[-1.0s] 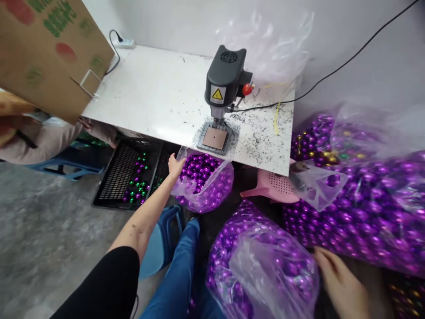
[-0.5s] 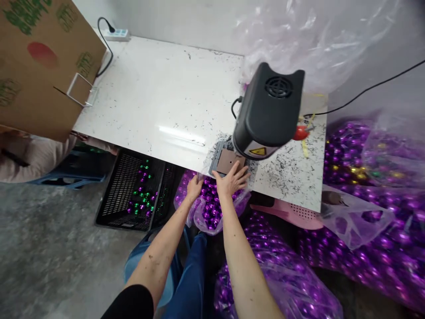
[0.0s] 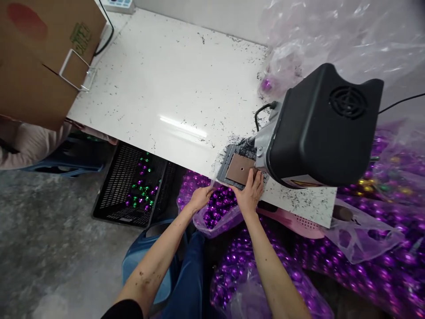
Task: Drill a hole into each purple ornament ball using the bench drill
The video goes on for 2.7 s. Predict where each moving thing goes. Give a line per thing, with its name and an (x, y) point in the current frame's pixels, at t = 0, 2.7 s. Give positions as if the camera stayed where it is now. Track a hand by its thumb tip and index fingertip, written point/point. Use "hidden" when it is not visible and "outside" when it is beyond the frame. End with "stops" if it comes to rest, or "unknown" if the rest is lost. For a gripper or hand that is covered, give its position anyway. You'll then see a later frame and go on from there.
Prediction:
small clear plastic bag of purple ornament balls: (214, 206) (217, 216)
left hand: (213, 191)/(217, 189) (235, 178)/(233, 189)
right hand: (233, 183)/(251, 171) (235, 200)/(237, 200)

